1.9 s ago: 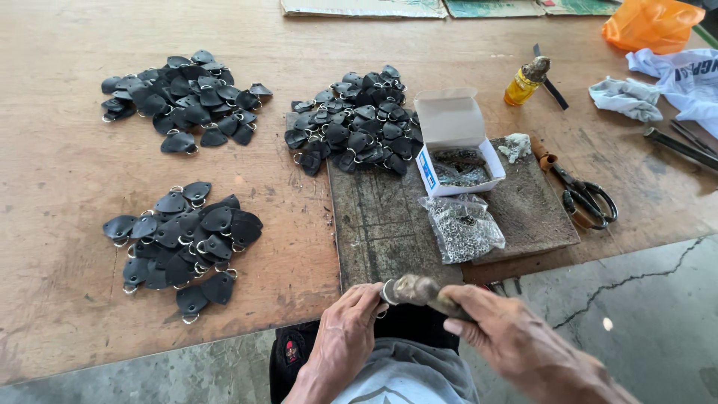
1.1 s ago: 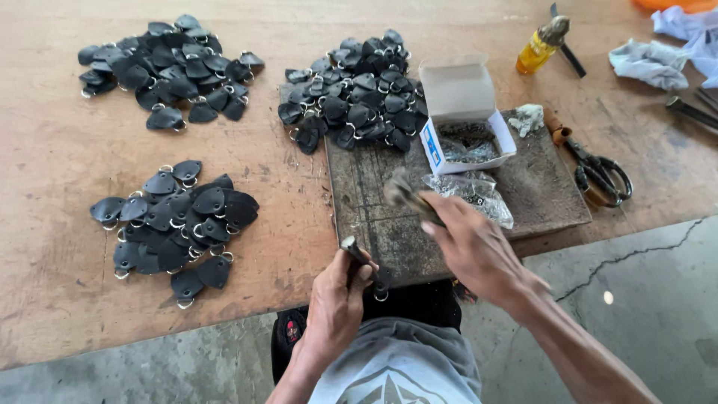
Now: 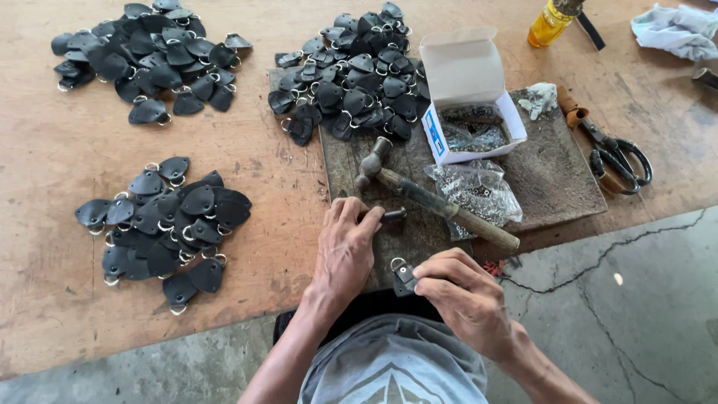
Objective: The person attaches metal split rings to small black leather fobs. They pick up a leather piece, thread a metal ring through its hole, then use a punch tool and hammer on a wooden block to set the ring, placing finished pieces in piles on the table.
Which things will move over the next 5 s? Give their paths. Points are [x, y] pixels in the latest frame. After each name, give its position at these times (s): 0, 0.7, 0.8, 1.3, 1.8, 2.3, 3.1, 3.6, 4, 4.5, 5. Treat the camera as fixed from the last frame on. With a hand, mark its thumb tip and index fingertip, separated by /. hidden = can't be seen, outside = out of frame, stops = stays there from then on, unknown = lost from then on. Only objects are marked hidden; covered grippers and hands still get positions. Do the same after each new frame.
black leather fob with metal ring: [404, 278] [326, 234] [277, 233] [215, 242] [215, 242] [215, 242] hidden hidden hidden hidden hidden
left hand: [373, 229]/[381, 208] [324, 248]/[321, 228] [276, 243]/[272, 226] [294, 215]/[293, 186] [322, 204]/[323, 176] [228, 279]/[180, 266] [252, 270]/[210, 242] [356, 196]/[357, 180] [347, 123]/[360, 100] [334, 132]/[353, 107] [344, 125]/[346, 107]
right hand: [419, 291]/[421, 286] [361, 246]/[362, 223] [350, 250]/[351, 229] [330, 259]/[311, 249] [344, 247]/[329, 251] [263, 260]/[245, 235] [274, 251]/[249, 237] [385, 241]/[380, 222] [454, 226]/[453, 209] [478, 230]/[479, 221] [473, 224]/[478, 220]

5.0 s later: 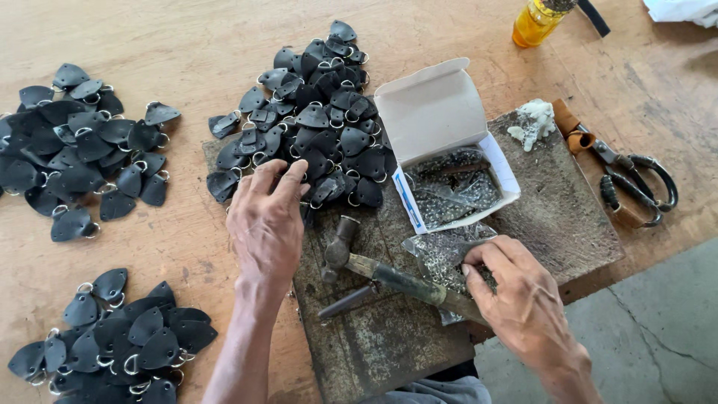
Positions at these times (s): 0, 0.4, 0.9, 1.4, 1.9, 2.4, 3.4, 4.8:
black leather fob with metal ring: hidden [274, 196] [342, 261] [417, 334] [424, 299] [414, 256] [414, 242] [408, 341]
left hand: [301, 184]/[300, 163] [295, 186]/[286, 174] [363, 279]/[374, 269] [381, 325]/[404, 317] [389, 301]/[414, 279] [400, 266]/[403, 261] [404, 265]/[408, 255] [404, 355]/[392, 341]
right hand: [468, 270]/[474, 265] [485, 270]/[490, 261] [471, 266]/[471, 256] [419, 321]/[421, 303] [447, 306]/[441, 277] [463, 200]/[459, 199] [423, 259]/[416, 249] [412, 351]/[411, 328]

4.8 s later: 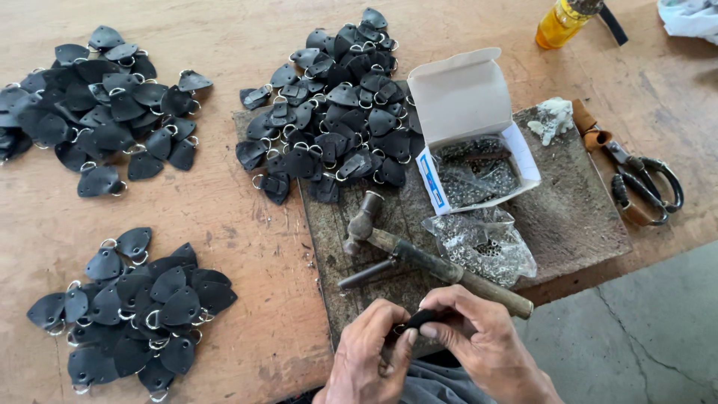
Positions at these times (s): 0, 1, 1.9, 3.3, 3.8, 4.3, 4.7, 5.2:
ball-peen hammer with wooden handle: [433, 265] [433, 265] [433, 265] [493, 386] outside [440, 260] [434, 259] [434, 259]
metal punch rod: [367, 274] [364, 297] [368, 318] [391, 341] [397, 338] [357, 322] [357, 313] [382, 274]
black leather fob with metal ring: [420, 320] [393, 314] [388, 339] hidden hidden [388, 330] [392, 330] [414, 310]
left hand: [415, 332]/[405, 319] [381, 316]/[378, 298] [379, 333]/[375, 325] [390, 340]/[398, 322] [396, 339]/[394, 324] [370, 322]/[366, 313] [375, 321]/[367, 312] [379, 278]/[377, 260]
right hand: [422, 330]/[422, 308] [399, 360]/[395, 333] [394, 363]/[392, 358] [473, 380]/[476, 353] outside [395, 236]/[392, 204] [390, 343]/[391, 304] [427, 312]/[423, 308]

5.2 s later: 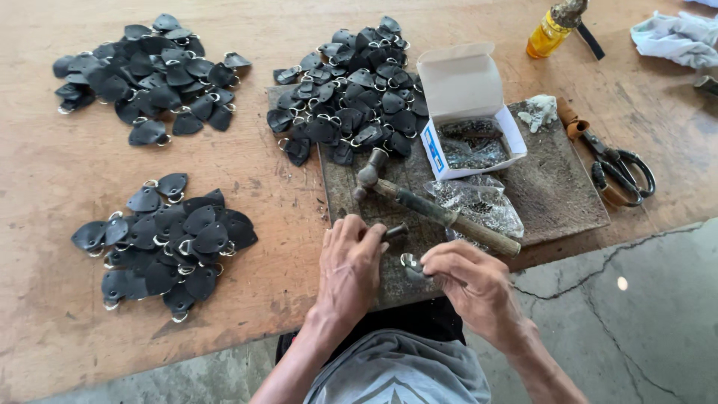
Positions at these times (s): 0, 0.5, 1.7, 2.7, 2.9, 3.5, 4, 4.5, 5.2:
black leather fob with metal ring: hidden hidden hidden hidden hidden hidden hidden [432, 220] [435, 247]
left hand: [384, 246]/[383, 229] [391, 272]/[400, 251] [264, 238]/[248, 210] [262, 263]/[246, 244] [325, 252]/[316, 225] [424, 172]/[449, 148] [393, 152]/[398, 140] [432, 226]/[437, 217] [420, 249]/[424, 237]
right hand: [426, 276]/[423, 269] [418, 271]/[415, 260] [324, 252]/[309, 224] [336, 264]/[323, 242] [351, 261]/[337, 239] [493, 242]/[493, 230] [487, 247]/[481, 236] [473, 243]/[472, 240] [484, 247]/[484, 236]

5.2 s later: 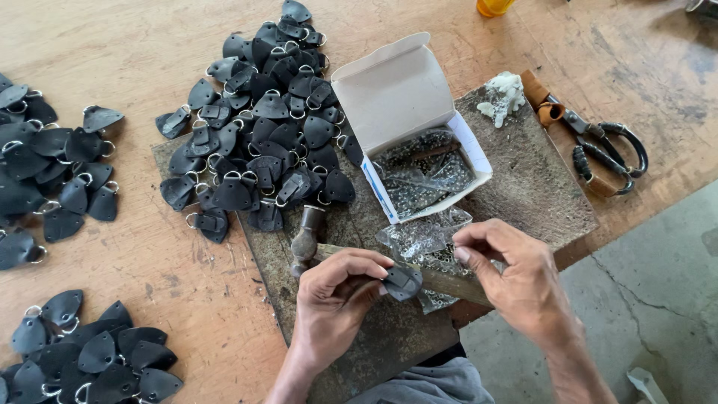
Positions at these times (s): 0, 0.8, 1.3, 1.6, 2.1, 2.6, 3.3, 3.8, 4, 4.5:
black leather fob with metal ring: [401, 282] [408, 299] [404, 282] [386, 261] [381, 249] [381, 242] [382, 235] [386, 232] [389, 234] [405, 251]
left hand: [385, 287]/[386, 275] [395, 296]/[396, 284] [392, 283]/[392, 265] [374, 268]/[376, 270] [372, 266]/[375, 255] [371, 259]/[373, 250] [383, 254]/[383, 250] [386, 254]/[385, 248] [387, 254]/[387, 247] [397, 278]/[389, 261]
right hand: [459, 257]/[457, 244] [413, 292]/[415, 250] [426, 289]/[422, 262] [437, 175]/[440, 174] [435, 170]/[434, 170] [441, 174]/[439, 166] [395, 256]/[383, 249] [398, 252]/[389, 245] [393, 249]/[393, 234] [407, 264]/[427, 240]

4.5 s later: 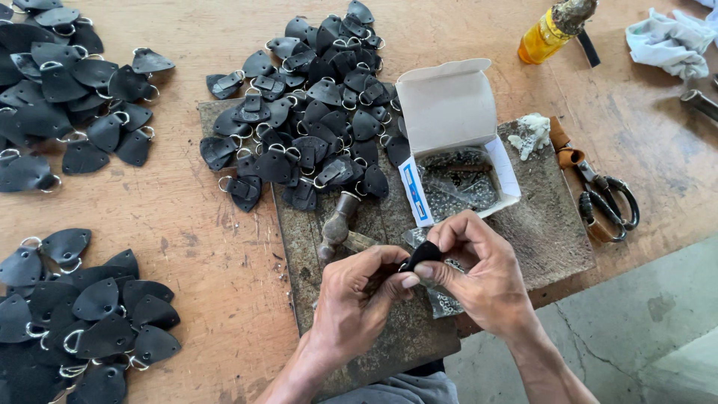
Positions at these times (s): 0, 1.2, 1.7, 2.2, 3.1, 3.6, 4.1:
metal punch rod: hidden [340, 288] [353, 280] [325, 281] [339, 330] [344, 335] [356, 341]
black leather fob with metal ring: [423, 256] [428, 379] [385, 296] [374, 316] [365, 357] [363, 360] [365, 369]
left hand: [415, 279]/[409, 262] [424, 376]/[407, 358] [373, 318]/[353, 286] [321, 304]/[316, 294] [353, 344]/[350, 336] [352, 348]/[350, 339] [360, 348]/[353, 344]
right hand: [421, 269]/[443, 251] [398, 401]/[412, 364] [402, 309]/[396, 295] [398, 320]/[389, 294] [375, 368]/[368, 363] [371, 369]/[364, 366] [418, 310]/[417, 301]

